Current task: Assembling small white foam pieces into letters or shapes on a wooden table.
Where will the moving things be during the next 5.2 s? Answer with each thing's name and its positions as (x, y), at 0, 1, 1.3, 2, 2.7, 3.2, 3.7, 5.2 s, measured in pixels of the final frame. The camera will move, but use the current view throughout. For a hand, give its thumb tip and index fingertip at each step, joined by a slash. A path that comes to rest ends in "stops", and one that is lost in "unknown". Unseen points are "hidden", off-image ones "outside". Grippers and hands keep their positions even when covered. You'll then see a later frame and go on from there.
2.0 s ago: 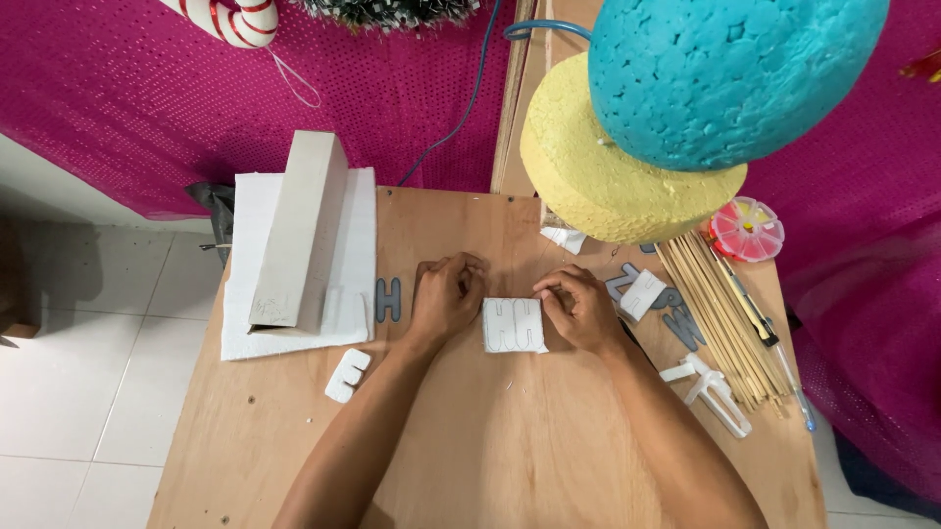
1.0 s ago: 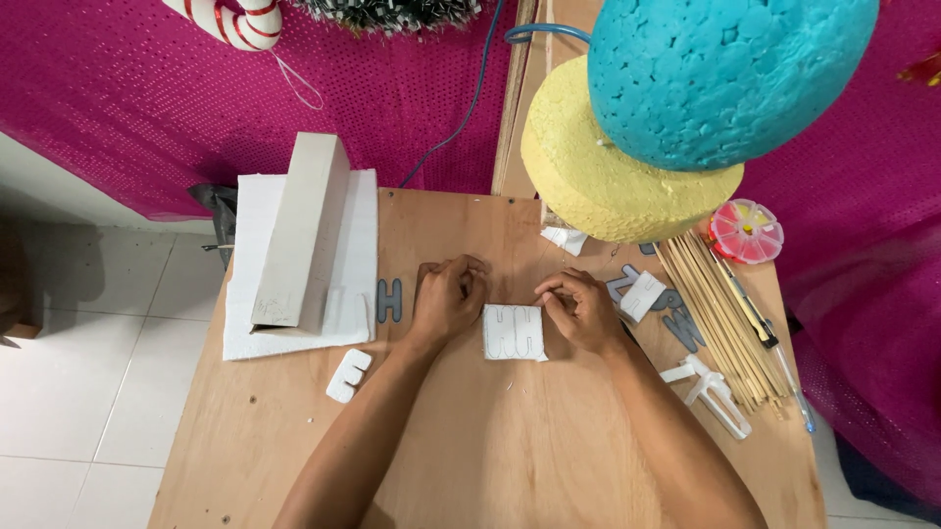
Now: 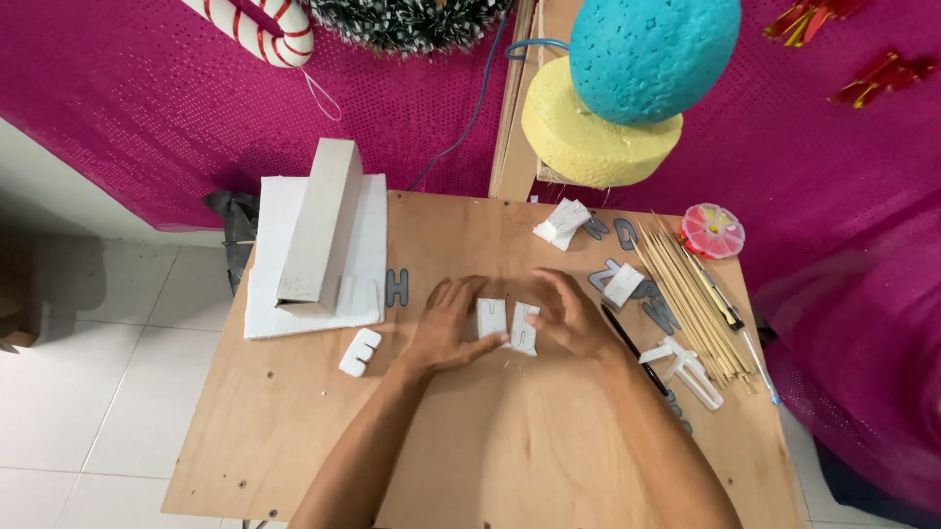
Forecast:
white foam piece with traced letter: (491, 317) (475, 305) (475, 309) (483, 318) (463, 294) (483, 267) (497, 272) (499, 277)
white foam piece with traced letter: (523, 329) (607, 293) (648, 326) (640, 336) stops
left hand: (507, 340)/(487, 282) (487, 337)/(473, 289) (488, 344)/(477, 288) (492, 348)/(478, 291) (465, 324)/(452, 286) (484, 296)/(482, 259) (489, 298)/(493, 258) (495, 300)/(491, 262)
right hand: (526, 321)/(534, 274) (593, 318)/(615, 279) (638, 352)/(661, 302) (532, 348)/(541, 318) (568, 304)/(574, 279) (552, 280)/(543, 268) (537, 280)/(519, 258) (543, 276)/(527, 262)

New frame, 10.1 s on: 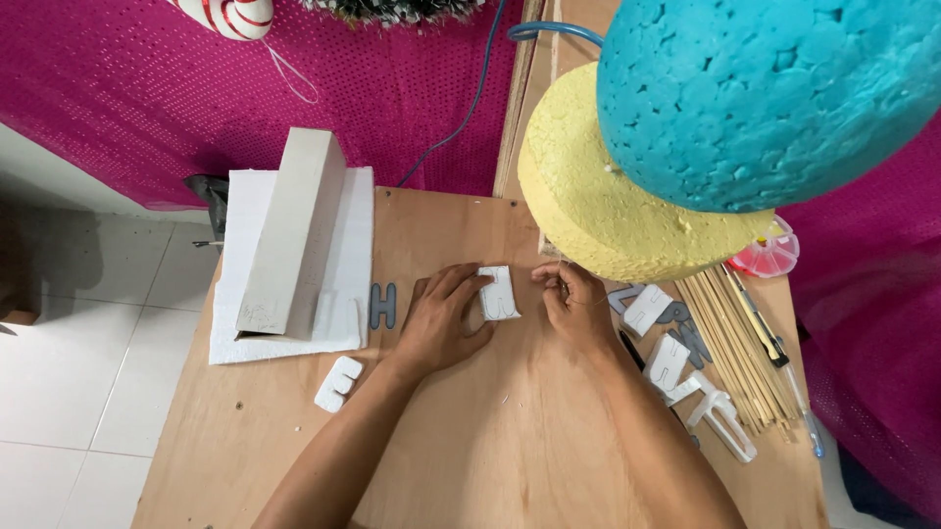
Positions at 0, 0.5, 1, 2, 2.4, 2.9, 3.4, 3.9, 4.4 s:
white foam piece with traced letter: (497, 292) (496, 295) (496, 297) (495, 299) (495, 301) (496, 304) stops
left hand: (489, 326)/(489, 280) (489, 328)/(488, 282) (489, 331)/(488, 283) (488, 334)/(488, 287) (489, 339)/(487, 288) (488, 342)/(485, 290) (488, 344)/(486, 294) stops

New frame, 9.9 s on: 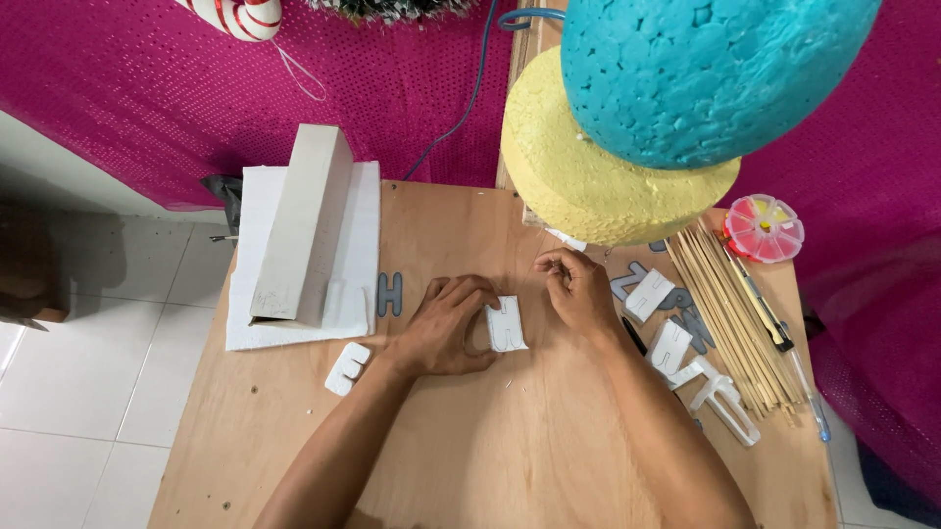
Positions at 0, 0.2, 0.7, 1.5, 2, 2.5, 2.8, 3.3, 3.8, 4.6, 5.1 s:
left hand: (491, 359)/(496, 310) (492, 359)/(495, 311) (491, 360)/(496, 313) (493, 359)/(497, 296) stops

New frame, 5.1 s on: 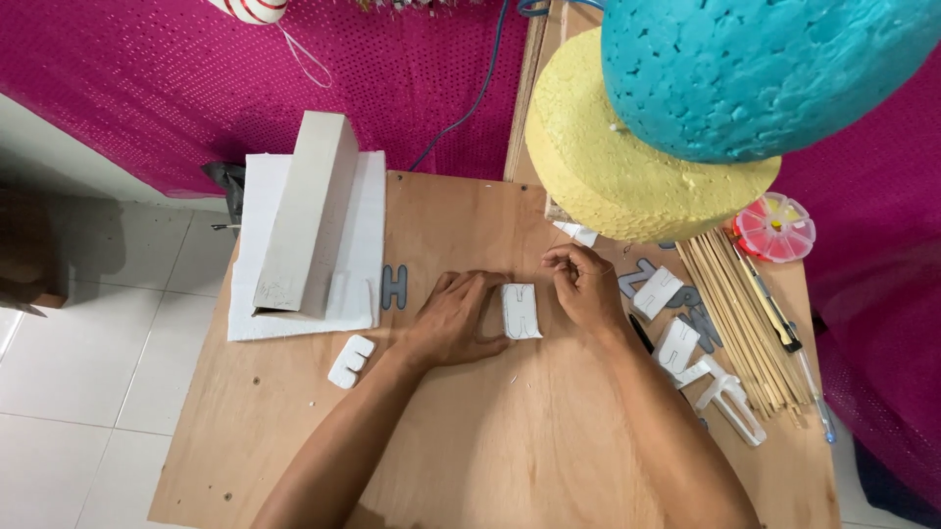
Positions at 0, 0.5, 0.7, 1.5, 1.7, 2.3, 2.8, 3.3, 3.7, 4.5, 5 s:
right hand: (561, 270)/(545, 262) (560, 270)/(544, 262) (561, 270)/(545, 262) (562, 269)/(545, 260) (562, 269)/(545, 260) (562, 269)/(544, 260) (562, 270)/(544, 261) (554, 288)/(538, 255) (533, 362)/(532, 272) (530, 352)/(531, 287) (537, 354)/(535, 292)

